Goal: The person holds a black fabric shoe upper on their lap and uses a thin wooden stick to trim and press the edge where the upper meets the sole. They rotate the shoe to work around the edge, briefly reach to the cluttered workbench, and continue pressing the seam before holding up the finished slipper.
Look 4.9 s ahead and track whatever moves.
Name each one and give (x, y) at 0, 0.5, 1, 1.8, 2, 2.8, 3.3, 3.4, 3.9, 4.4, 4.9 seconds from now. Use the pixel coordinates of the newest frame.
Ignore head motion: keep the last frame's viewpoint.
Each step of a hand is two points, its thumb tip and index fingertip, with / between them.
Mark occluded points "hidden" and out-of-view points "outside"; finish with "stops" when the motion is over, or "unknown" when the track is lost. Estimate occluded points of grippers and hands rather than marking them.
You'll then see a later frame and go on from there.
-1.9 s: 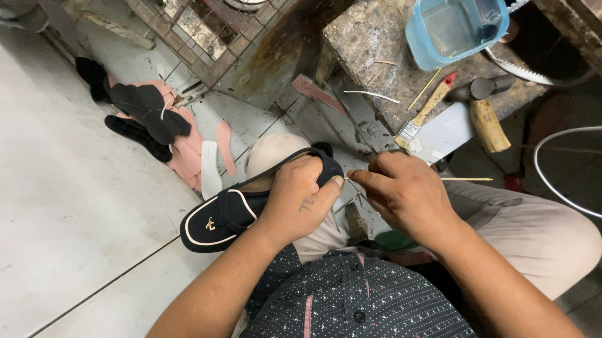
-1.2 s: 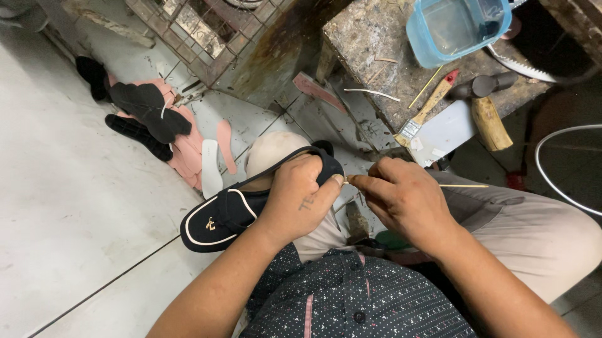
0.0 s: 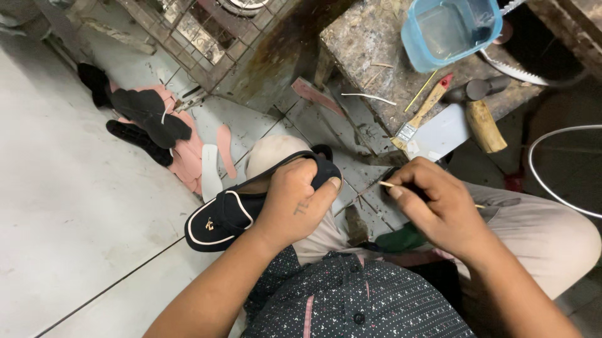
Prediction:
black loafer with tan sole: (254, 200) (347, 228) (362, 239) (378, 243) (378, 243) (377, 241) (361, 264) (358, 258) (340, 254) (339, 271) (327, 262)
thin wooden stick: (428, 194) hidden hidden (449, 247) (449, 247) (458, 244) (439, 227) (434, 230) (406, 221) (400, 230) (400, 227)
left hand: (336, 183)/(329, 183) (371, 246)/(384, 238) (386, 264)/(397, 251) (416, 276)/(416, 263) (414, 272)/(411, 263) (406, 270)/(402, 255) (370, 271)/(388, 202) (376, 269)/(394, 211) (355, 257)/(363, 211) (357, 269)/(346, 239) (349, 246)/(328, 229)
right hand: (391, 195)/(390, 189) (401, 246)/(392, 230) (418, 238)/(406, 228) (430, 243)/(424, 234) (430, 242)/(421, 233) (424, 240)/(414, 227) (406, 240)/(389, 223) (400, 237)/(381, 222) (378, 219)/(359, 207) (372, 240)/(361, 242) (363, 243)/(357, 245)

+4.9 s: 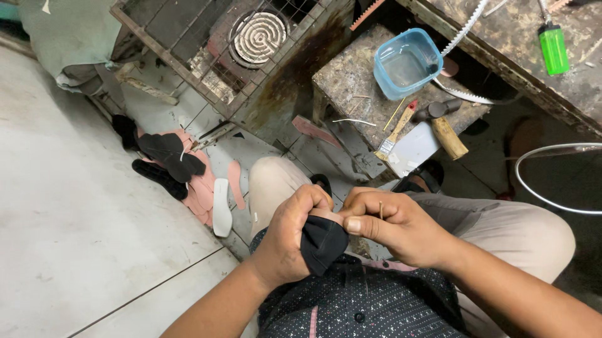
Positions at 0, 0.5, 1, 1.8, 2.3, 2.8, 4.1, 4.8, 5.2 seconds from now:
black loafer with tan sole: (323, 241) (310, 239) (314, 258) (318, 259) (322, 260) (325, 262) (324, 260) (328, 263) (308, 271)
thin wooden stick: (381, 212) (379, 240) (377, 274) (395, 255) (390, 251) (390, 253) (410, 251) (371, 237) (382, 243)
left hand: (339, 228)/(322, 214) (329, 228)/(334, 207) (337, 260)/(335, 231) (336, 246)/(329, 223) (342, 250)/(332, 225) (340, 248)/(336, 227) (341, 248)/(337, 230) (348, 250)/(344, 233) (326, 250)/(343, 227)
right hand: (351, 226)/(348, 232) (344, 273)/(335, 218) (342, 302)/(340, 229) (360, 253)/(352, 231) (359, 250)/(352, 231) (360, 251)/(355, 234) (372, 248)/(365, 236) (375, 246)/(369, 233) (364, 259)/(360, 251)

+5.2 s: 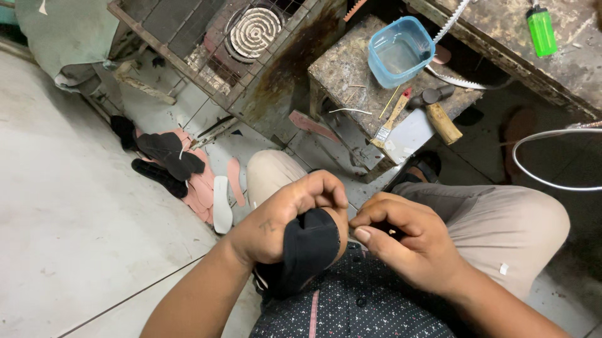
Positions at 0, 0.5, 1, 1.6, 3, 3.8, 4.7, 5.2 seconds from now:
black loafer with tan sole: (309, 246) (320, 243) (329, 243) (327, 246) (322, 244) (324, 248) (330, 260) (330, 263)
thin wooden stick: (381, 219) (400, 229) (408, 224) (404, 231) (401, 236) (402, 247) (406, 256) (405, 251)
left hand: (325, 223)/(341, 204) (340, 233)/(341, 204) (350, 246)/(344, 205) (349, 246)/(343, 208) (342, 235)/(337, 205) (346, 240)/(338, 210) (351, 265)/(340, 226) (353, 267)/(338, 229)
right hand: (363, 236)/(359, 229) (365, 235)/(362, 235) (368, 239)/(362, 230) (367, 240)/(363, 233) (363, 247)/(364, 239) (362, 254)/(364, 243) (367, 262)/(373, 255) (371, 261)/(371, 258)

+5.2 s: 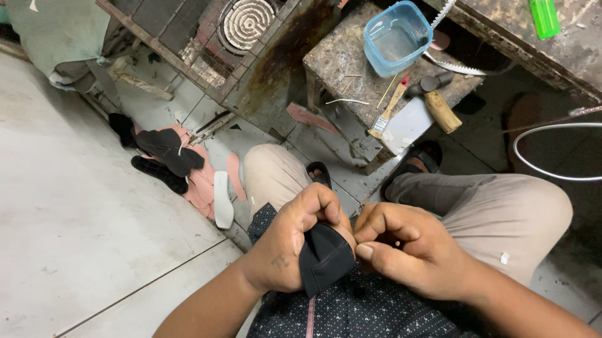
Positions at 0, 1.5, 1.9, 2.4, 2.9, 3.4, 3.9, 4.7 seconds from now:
black loafer with tan sole: (325, 257) (307, 221) (312, 227) (289, 218) (289, 218) (286, 182) (285, 183) (290, 194)
thin wooden stick: (397, 244) (357, 248) (354, 234) (398, 122) (398, 73) stops
left hand: (348, 261)/(333, 222) (330, 211)/(311, 184) (309, 255)/(304, 183) (274, 252)/(270, 186) (284, 260)/(274, 194) (316, 256)/(307, 213) (319, 259)/(315, 224) (324, 263)/(312, 218)
right hand: (367, 253)/(367, 250) (326, 262)/(325, 229) (331, 247)/(332, 213) (377, 152)/(362, 132) (397, 101)/(391, 81) (333, 218)/(322, 201) (332, 218)/(329, 206) (332, 224)/(327, 201)

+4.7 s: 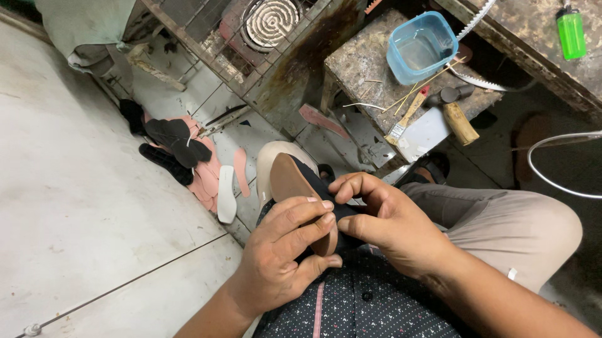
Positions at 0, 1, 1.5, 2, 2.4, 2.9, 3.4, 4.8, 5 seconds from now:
black loafer with tan sole: (308, 193) (309, 196) (319, 200) (343, 214) (352, 247) (342, 228) (343, 190) (388, 206) (391, 207)
left hand: (338, 264)/(331, 218) (339, 266)/(331, 222) (339, 265)/(325, 222) (343, 274)/(339, 221) (323, 243)/(349, 210) (310, 198)/(327, 191) (322, 207)/(299, 166) (399, 224)/(393, 171) (406, 227)/(400, 174)
right hand: (347, 227)/(343, 203) (348, 233)/(342, 207) (362, 236)/(353, 207) (409, 193)/(371, 189) (383, 204)/(346, 217) (379, 222)/(349, 199) (348, 224)/(345, 181) (428, 221)/(418, 215) (429, 222)/(419, 217)

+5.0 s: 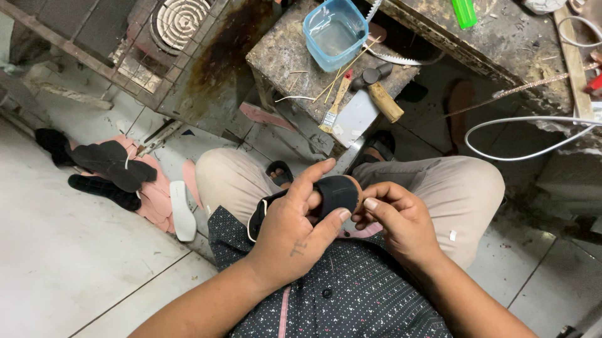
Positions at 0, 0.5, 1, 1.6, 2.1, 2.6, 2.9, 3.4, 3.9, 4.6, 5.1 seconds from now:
black loafer with tan sole: (326, 198) (317, 207) (314, 208) (323, 204) (312, 194) (303, 197) (306, 200) (307, 202) (314, 201) (278, 201) (285, 185)
left hand: (343, 215)/(330, 163) (354, 228)/(348, 167) (353, 230)/(346, 168) (349, 223)/(340, 167) (324, 207)/(315, 154) (314, 211)/(301, 156) (317, 215)/(306, 162) (320, 217)/(310, 169) (318, 231)/(311, 168) (293, 210)/(291, 164) (277, 191)/(264, 142)
right hand: (372, 202)/(363, 198) (376, 198)/(368, 203) (373, 200)/(367, 201) (362, 212)/(362, 196) (357, 219)/(351, 204) (334, 227)/(340, 177) (333, 230)/(333, 179) (333, 228)/(333, 182) (339, 221)/(336, 175) (367, 191)/(357, 185) (365, 183)/(342, 177)

